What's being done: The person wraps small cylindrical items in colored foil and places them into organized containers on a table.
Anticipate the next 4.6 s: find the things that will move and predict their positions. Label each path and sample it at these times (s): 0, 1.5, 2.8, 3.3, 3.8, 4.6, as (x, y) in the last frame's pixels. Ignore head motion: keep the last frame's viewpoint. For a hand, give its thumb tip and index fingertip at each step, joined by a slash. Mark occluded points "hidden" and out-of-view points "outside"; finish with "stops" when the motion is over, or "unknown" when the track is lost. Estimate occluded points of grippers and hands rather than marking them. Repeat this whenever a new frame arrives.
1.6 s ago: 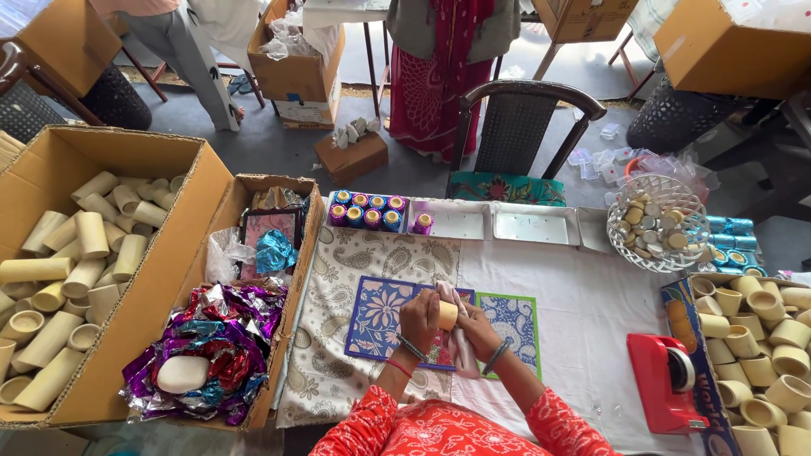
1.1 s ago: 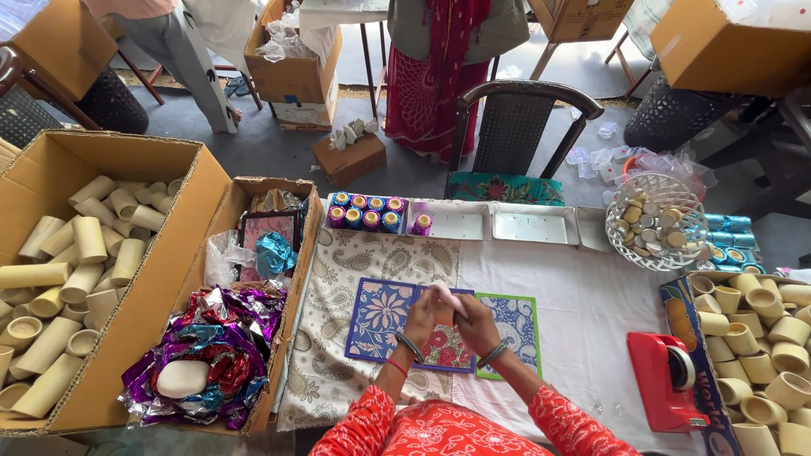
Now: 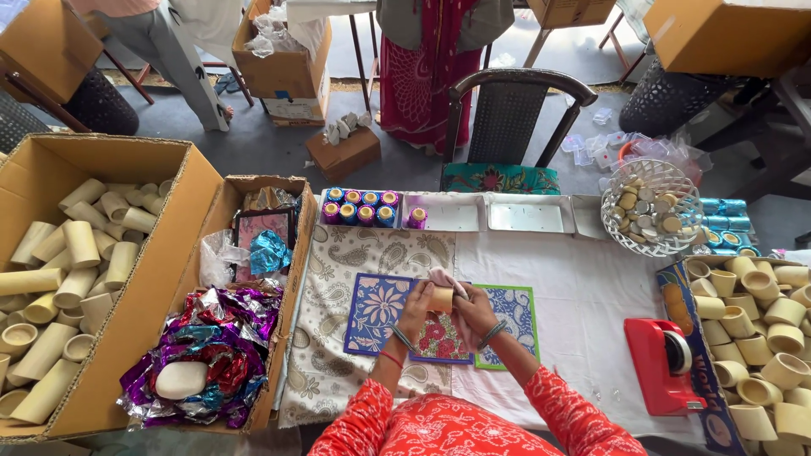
short beige cardboard tube: (441, 299) hidden (433, 294) (436, 293) (424, 288) (451, 301)
pale pink cloth: (456, 301) (441, 313) (452, 294) (440, 307) (432, 302) (463, 333)
left hand: (430, 283)/(441, 286) (424, 289)/(444, 297) (425, 278)/(437, 284) (421, 287)/(442, 288) (418, 286)/(434, 283) (448, 314)/(450, 285)
right hand: (449, 293)/(442, 287) (439, 322)/(450, 315) (451, 303)/(450, 293) (444, 300)/(445, 282) (428, 314)/(436, 282) (445, 322)/(443, 304)

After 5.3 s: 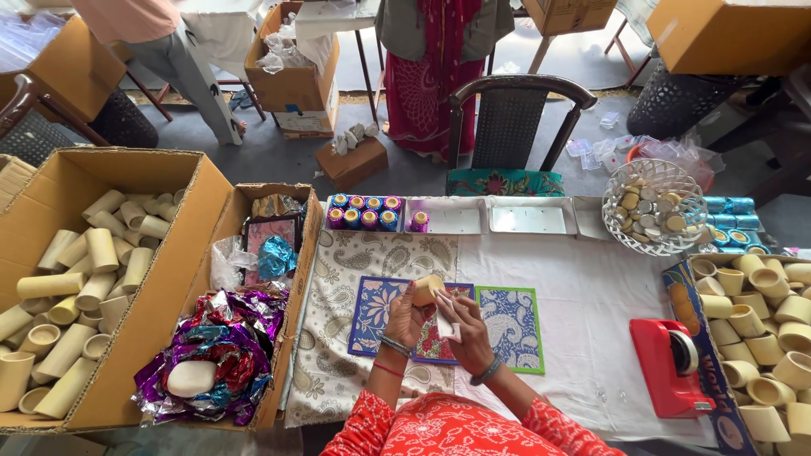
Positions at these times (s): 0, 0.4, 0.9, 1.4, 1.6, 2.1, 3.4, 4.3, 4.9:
short beige cardboard tube: (427, 290) (426, 290) (444, 303) (446, 301) (443, 300) (435, 298) (429, 298) (431, 293) (442, 297)
pale pink cloth: (446, 320) (450, 321) (458, 332) (464, 334) (440, 304) (455, 336) (444, 303) (465, 316) (449, 334)
left hand: (410, 283)/(425, 282) (410, 283)/(424, 282) (454, 321)/(444, 273) (434, 297)/(449, 289) (423, 288)/(437, 282) (437, 297)/(433, 290) (413, 280)/(436, 296) (409, 281)/(434, 287) (432, 289)/(438, 276)
right hand: (435, 330)/(439, 294) (443, 328)/(443, 295) (456, 287)/(447, 287) (461, 282)/(451, 277) (435, 304)/(438, 278) (451, 302)/(451, 286) (448, 304)/(444, 287) (484, 284)/(477, 266) (452, 298)/(447, 293)

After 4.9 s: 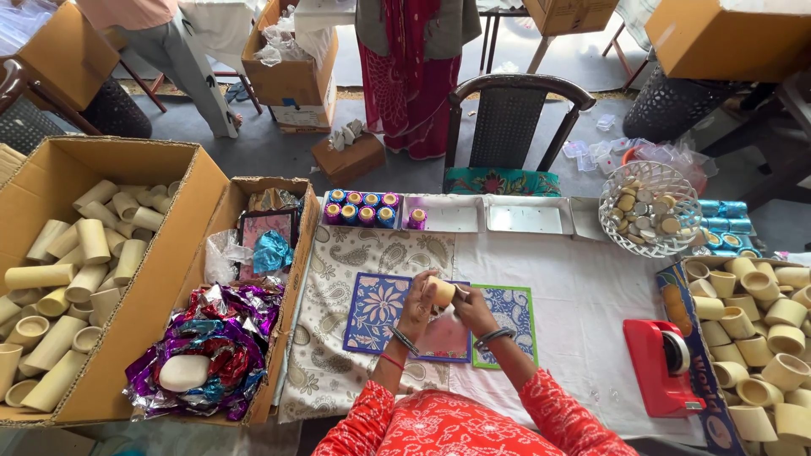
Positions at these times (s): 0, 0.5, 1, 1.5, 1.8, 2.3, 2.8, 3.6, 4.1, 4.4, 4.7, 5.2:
short beige cardboard tube: (440, 293) (449, 280) (438, 279) (441, 291) (451, 297) (459, 294) (449, 287) (441, 293) (442, 292) (438, 297) (434, 299) (441, 294)
pale pink cloth: (446, 329) (468, 330) (449, 310) (447, 318) (456, 326) (467, 318) (456, 324) (453, 314) (450, 327) (469, 310) (448, 311) (455, 327)
left hand: (430, 284)/(436, 272) (443, 278)/(443, 259) (438, 287)/(437, 274) (440, 284)/(442, 287) (451, 293)/(455, 287) (456, 295)/(461, 285) (441, 289)/(445, 275) (451, 305)/(436, 269) (455, 300)/(449, 284) (454, 305)/(438, 281) (446, 304)/(438, 279) (440, 306)/(440, 278)
right hand: (449, 294)/(444, 289) (457, 281)/(456, 279) (449, 281)/(452, 265) (450, 276)/(443, 277) (471, 273)/(463, 273) (486, 264)/(475, 267) (466, 276)/(456, 269) (450, 283)/(446, 272) (462, 282)/(455, 277) (466, 284)/(468, 277) (449, 305)/(440, 300) (448, 309)/(444, 297)

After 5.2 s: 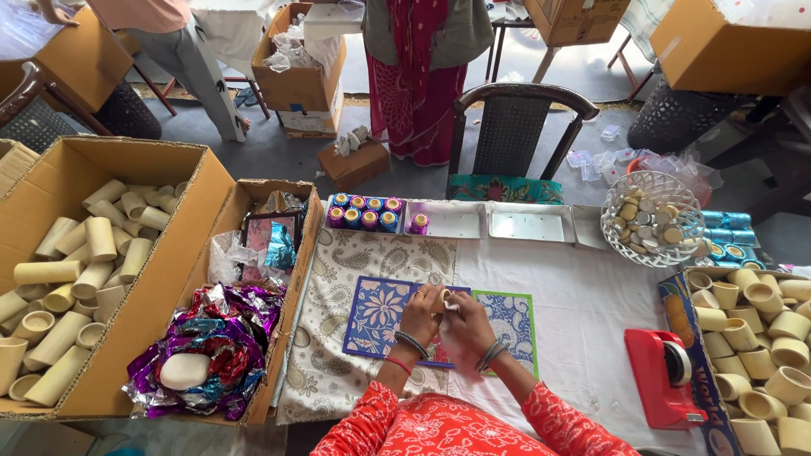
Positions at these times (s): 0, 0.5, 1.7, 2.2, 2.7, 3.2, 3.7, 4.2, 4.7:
short beige cardboard tube: (442, 299) (439, 305) (446, 300) (447, 305) (443, 304) (447, 314) (443, 310) (422, 307) (444, 321)
pale pink cloth: (456, 332) (454, 332) (451, 342) (451, 337) (454, 342) (475, 295) (454, 316) (522, 323) (550, 369)
left hand: (441, 311)/(442, 283) (444, 321)/(440, 290) (456, 303)/(444, 284) (448, 298)/(442, 286) (457, 307)/(425, 275) (468, 321)/(431, 279) (450, 315)/(435, 280) (438, 315)/(420, 294) (456, 324)/(449, 304)
right hand: (450, 314)/(446, 302) (448, 315)/(442, 308) (460, 299)/(449, 287) (465, 297)/(453, 291) (460, 299)/(452, 303) (491, 273)/(483, 272) (451, 313)/(448, 295) (522, 319)/(526, 311) (553, 363)/(554, 350)

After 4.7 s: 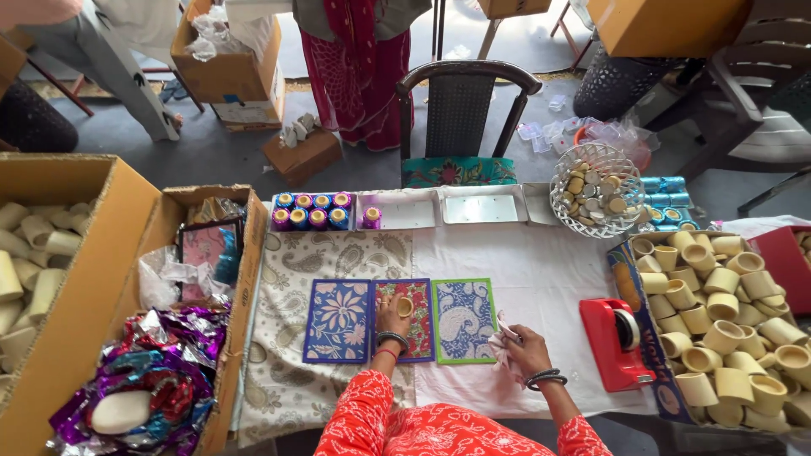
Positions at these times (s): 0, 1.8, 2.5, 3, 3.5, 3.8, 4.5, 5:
pale pink cloth: (504, 345) (524, 308) (524, 308) (524, 308) (497, 302) (449, 300) (450, 318) (436, 281)
small beige cardboard tube: hidden hidden hidden (498, 296) (431, 305) (428, 292) (428, 291) (425, 301)
right hand: (506, 339)/(507, 327) (593, 326)/(601, 319) (775, 337)/(789, 345) (501, 302)/(506, 285) (494, 313)/(492, 288) (458, 300)/(460, 288) (441, 296)/(435, 294) (434, 299)/(434, 287)

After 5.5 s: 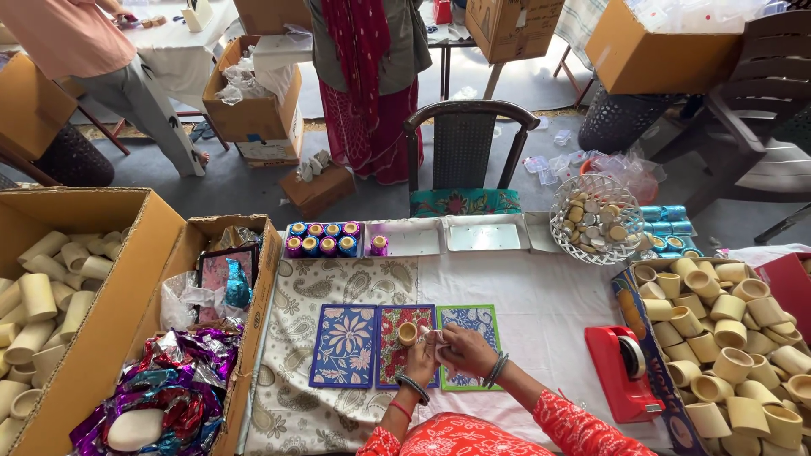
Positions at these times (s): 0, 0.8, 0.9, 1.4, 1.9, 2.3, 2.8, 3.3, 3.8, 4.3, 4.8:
pale pink cloth: (444, 347) (454, 343) (453, 343) (442, 313) (430, 327) (451, 323) (438, 325) (437, 324) (444, 336) (443, 329) (435, 332)
small beige cardboard tube: (430, 338) (439, 324) (440, 324) (416, 313) (420, 323) (424, 329) hidden hidden hidden hidden hidden
left hand: (430, 330)/(442, 350) (435, 326)/(441, 314) (437, 328)/(438, 314) (405, 309)/(416, 297) (423, 323)/(432, 318) (413, 321)/(424, 324) (430, 317)/(433, 312) (441, 330)/(444, 321) (427, 322)/(429, 331) (426, 322)/(424, 326) (422, 320)/(423, 322)
right hand: (440, 352)/(442, 341) (444, 331)/(445, 318) (444, 331)/(445, 321) (442, 327)/(443, 311) (423, 343)/(432, 330) (444, 325)/(446, 314) (440, 323)/(438, 315) (439, 324)/(438, 319) (440, 327)/(436, 323) (439, 323)/(440, 320) (435, 339)/(438, 328)

